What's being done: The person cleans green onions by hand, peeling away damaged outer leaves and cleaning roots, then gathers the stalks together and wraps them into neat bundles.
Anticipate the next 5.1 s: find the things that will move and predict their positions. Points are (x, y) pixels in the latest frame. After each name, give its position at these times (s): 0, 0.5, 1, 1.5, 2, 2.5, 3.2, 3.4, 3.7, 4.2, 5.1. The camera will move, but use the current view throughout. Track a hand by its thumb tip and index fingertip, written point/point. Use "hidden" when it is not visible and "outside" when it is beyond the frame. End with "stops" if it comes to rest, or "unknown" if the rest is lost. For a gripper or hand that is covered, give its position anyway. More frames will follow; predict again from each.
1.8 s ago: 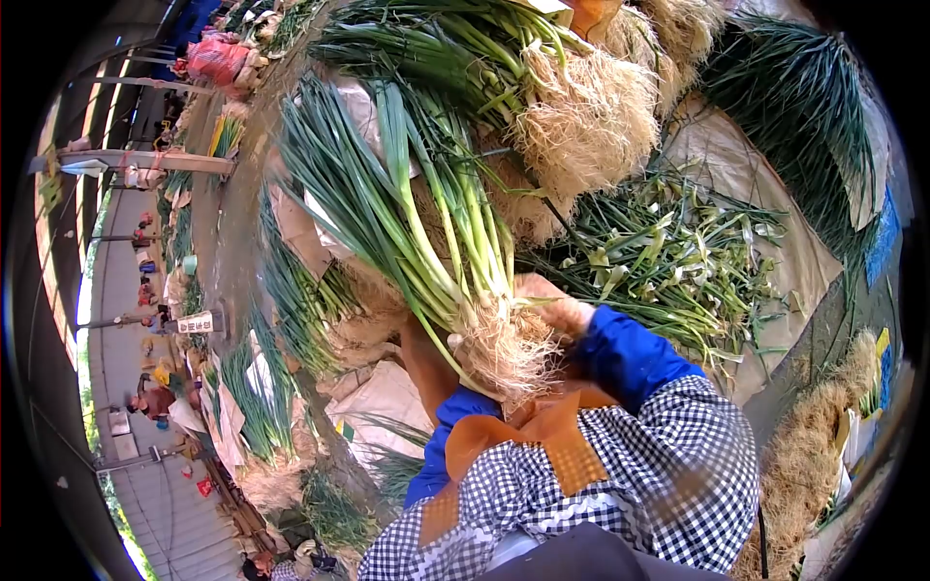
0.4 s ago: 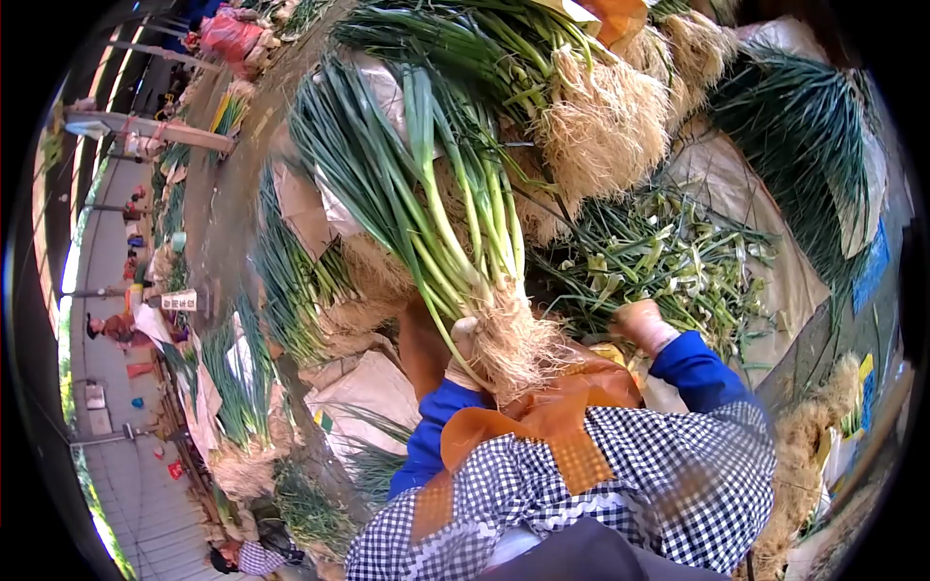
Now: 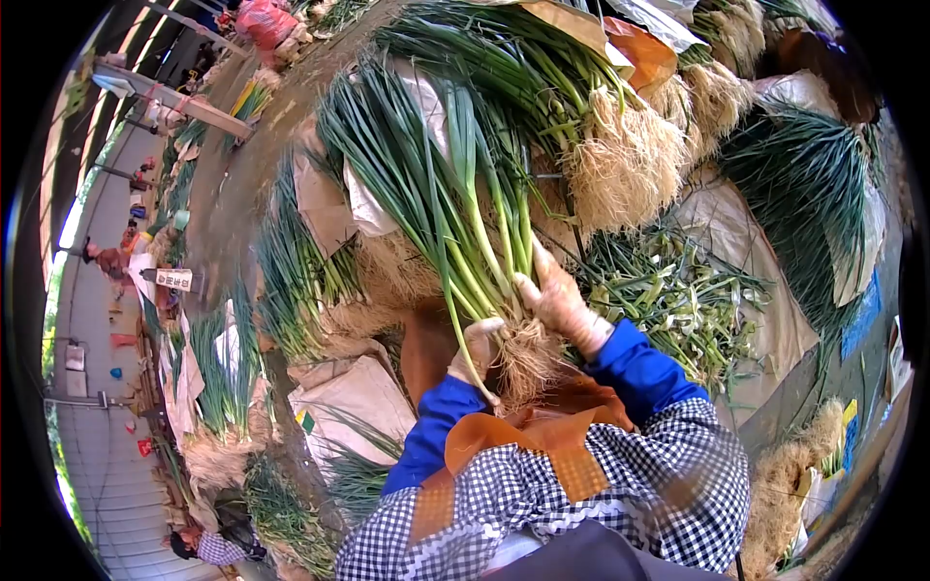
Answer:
bunch of green onions: (458, 232) (459, 234) (432, 252) (426, 256) (436, 259) (325, 392) (377, 489) (384, 476) (365, 480) (375, 474) (364, 470)
left hand: (501, 321)/(521, 294) (517, 321)/(541, 299) (449, 335)/(483, 313) (455, 345)/(484, 322) (447, 351)/(472, 329) (331, 503)/(345, 468) (403, 482)/(403, 471) (417, 480)/(416, 468) (393, 480)/(396, 475) (414, 481)/(417, 486) (389, 437)/(384, 435)
right hand: (515, 281)/(533, 231) (515, 213)/(536, 151) (701, 274)/(707, 274) (477, 241)/(491, 243) (539, 277)/(535, 255) (335, 433)/(327, 433) (406, 482)/(414, 482) (411, 463)/(420, 463) (382, 442)/(388, 444) (365, 410)/(371, 412) (461, 204)/(466, 188)

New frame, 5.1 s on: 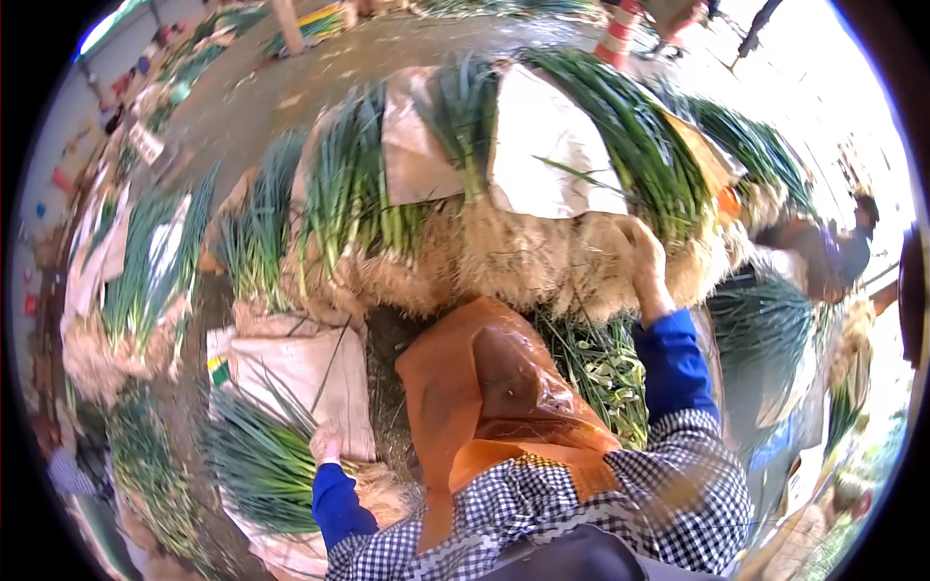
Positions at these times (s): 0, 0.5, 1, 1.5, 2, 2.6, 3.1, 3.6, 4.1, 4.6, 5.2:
bunch of green onions: hidden (664, 189) (612, 250) (631, 262) (568, 246) (579, 227) (565, 229) (569, 253) (579, 247) (585, 235) (573, 233)
left hand: (341, 428)/(332, 424) (587, 303)/(584, 284) (578, 325)/(584, 329) (610, 336)/(627, 341) (542, 307)/(552, 317) (538, 284)/(556, 279) (600, 305)/(597, 300) (586, 326)/(586, 324) (596, 324)/(601, 324) (592, 309)/(602, 291) (614, 323)/(614, 309)
right hand: (613, 234)/(619, 225) (660, 236)/(660, 237) (616, 298)/(604, 305) (639, 273)/(612, 277) (607, 351)/(616, 357) (614, 382)/(615, 371) (642, 255)/(643, 260) (594, 312)/(596, 317) (600, 249)/(593, 246) (606, 308)/(598, 320) (649, 253)/(660, 260)

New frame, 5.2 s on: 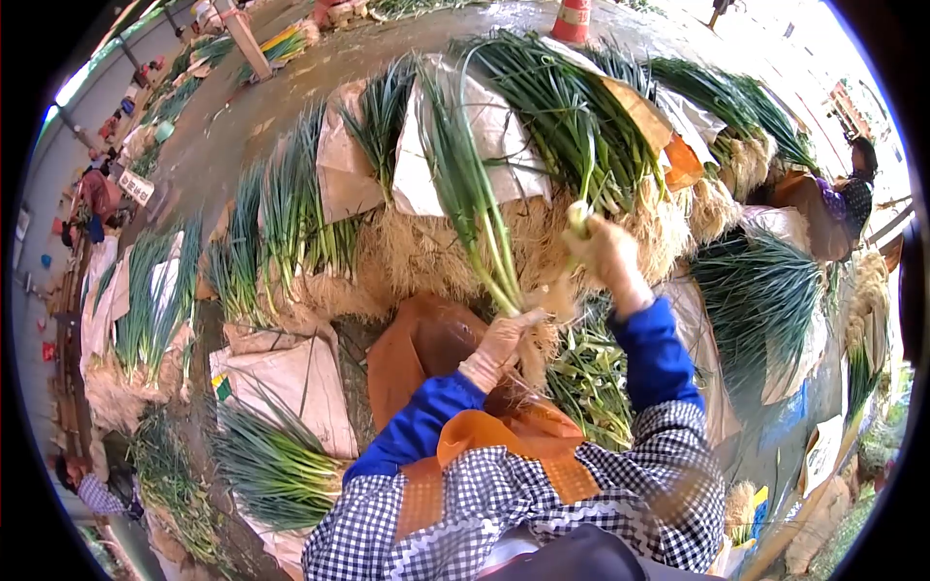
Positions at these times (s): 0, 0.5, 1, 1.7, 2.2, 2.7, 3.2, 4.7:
bunch of green onions: (482, 225) (487, 230) (498, 239) (509, 246) (507, 241) (468, 234) (478, 238) (489, 249)
left hand: (538, 315)/(540, 300) (540, 308)/(544, 303) (548, 330)/(554, 320) (528, 322)/(538, 320) (534, 324)/(549, 319) (509, 311)/(507, 300) (539, 307)/(531, 297) (512, 327)/(519, 315)
right hand: (569, 234)/(586, 239) (588, 277)/(567, 281) (559, 291)/(552, 286) (534, 313)/(525, 298) (538, 341)/(554, 323) (604, 188)/(611, 178) (621, 233)/(617, 228) (561, 347)/(570, 341)

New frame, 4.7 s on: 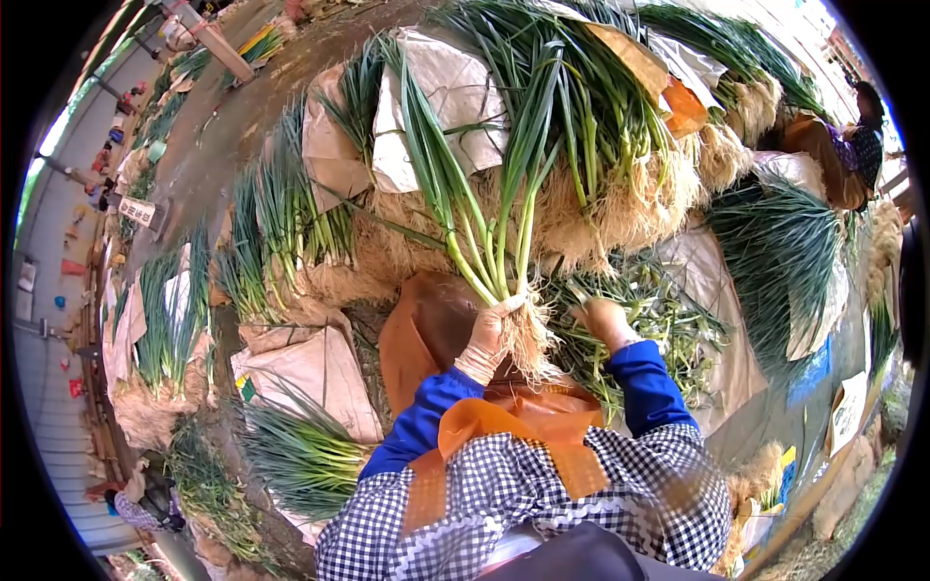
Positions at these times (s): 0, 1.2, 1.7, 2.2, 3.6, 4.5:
left hand: (515, 298)/(522, 285) (533, 308)/(525, 298) (523, 303)/(522, 291) (521, 306)/(527, 299) (523, 304)/(534, 288) (499, 301)/(507, 291)
right hand: (574, 312)/(583, 305) (533, 236)/(555, 251) (592, 364)/(597, 360) (500, 299)/(517, 283) (562, 246)/(548, 248) (512, 297)/(539, 303)

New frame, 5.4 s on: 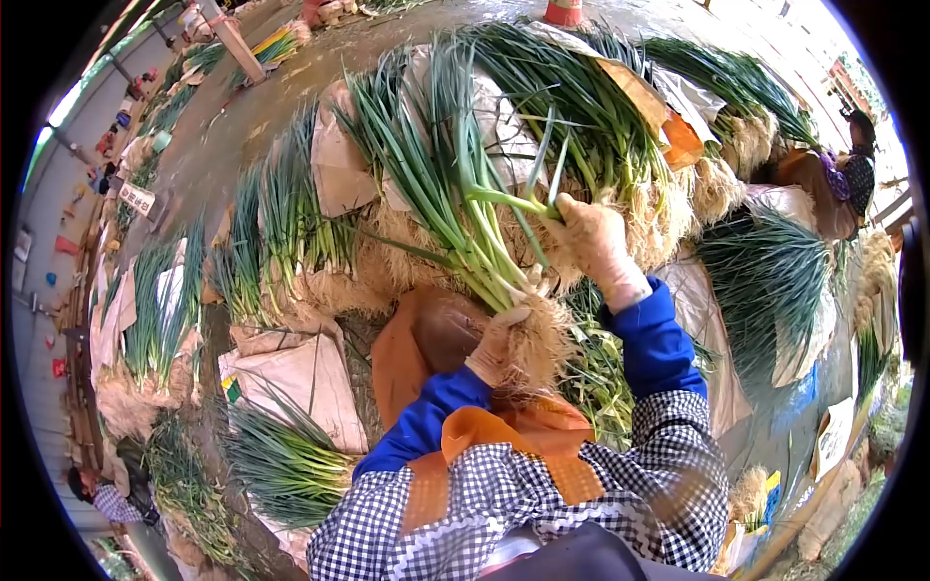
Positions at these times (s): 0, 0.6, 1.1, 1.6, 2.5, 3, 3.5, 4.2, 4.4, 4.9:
bunch of green onions: (462, 225) (467, 244) (471, 245) (464, 226) (476, 232) (475, 229) (472, 223) (471, 225) (472, 235) (466, 229)
left hand: (525, 310)/(540, 285) (519, 345)/(533, 337) (502, 335)/(524, 319) (508, 321)/(522, 296) (497, 328)/(511, 319) (500, 325)/(520, 314) (496, 323)/(515, 311) (490, 328)/(510, 315) (487, 328)/(512, 317) (475, 326)/(507, 317)
right hand: (543, 218)/(565, 220) (519, 279)/(534, 291) (612, 334)/(605, 346) (586, 183)/(592, 177) (568, 268)/(563, 273) (522, 293)/(508, 295) (536, 225)/(517, 221) (516, 233)/(498, 246) (532, 299)/(520, 302) (516, 281)/(502, 283)

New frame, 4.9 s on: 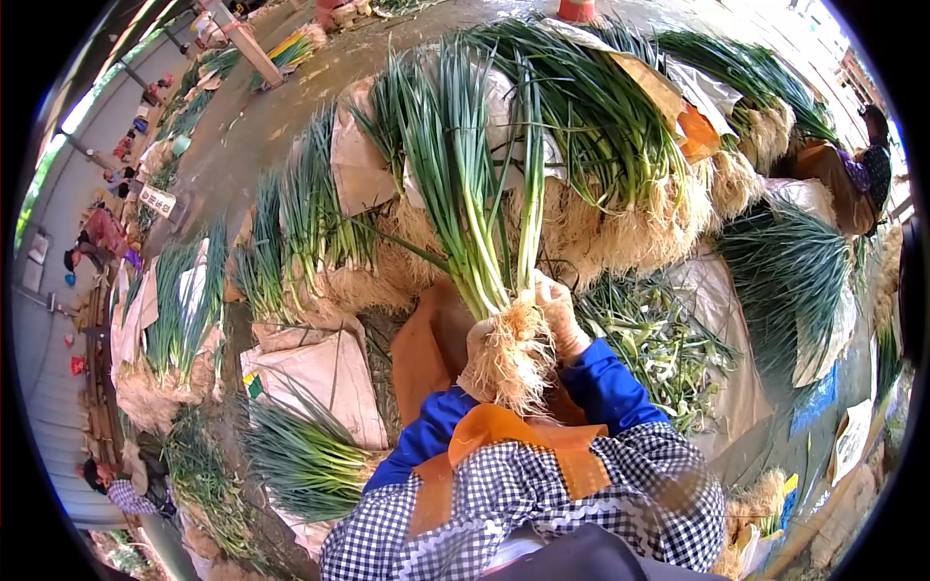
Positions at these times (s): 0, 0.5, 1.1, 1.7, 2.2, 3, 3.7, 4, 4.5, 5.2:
bunch of green onions: (482, 225) (488, 235) (498, 239) (472, 238) (378, 353) (327, 470) (308, 466) stops
left hand: (491, 320)/(524, 311) (505, 322)/(528, 309) (520, 326)/(530, 310) (488, 345)/(505, 328) (324, 474)/(342, 452) (364, 491)/(367, 487) (357, 401)/(346, 398) (398, 376)/(394, 376) (490, 279)/(493, 263) (440, 213)/(411, 208)
right hand: (533, 276)/(519, 278) (573, 303)/(568, 298) (546, 300)/(537, 303) (504, 306)/(504, 297) (412, 334)/(379, 337) (334, 366)/(335, 363) (525, 301)/(525, 300) (604, 299)/(608, 291) (652, 168)/(658, 170) (651, 87)/(675, 69)

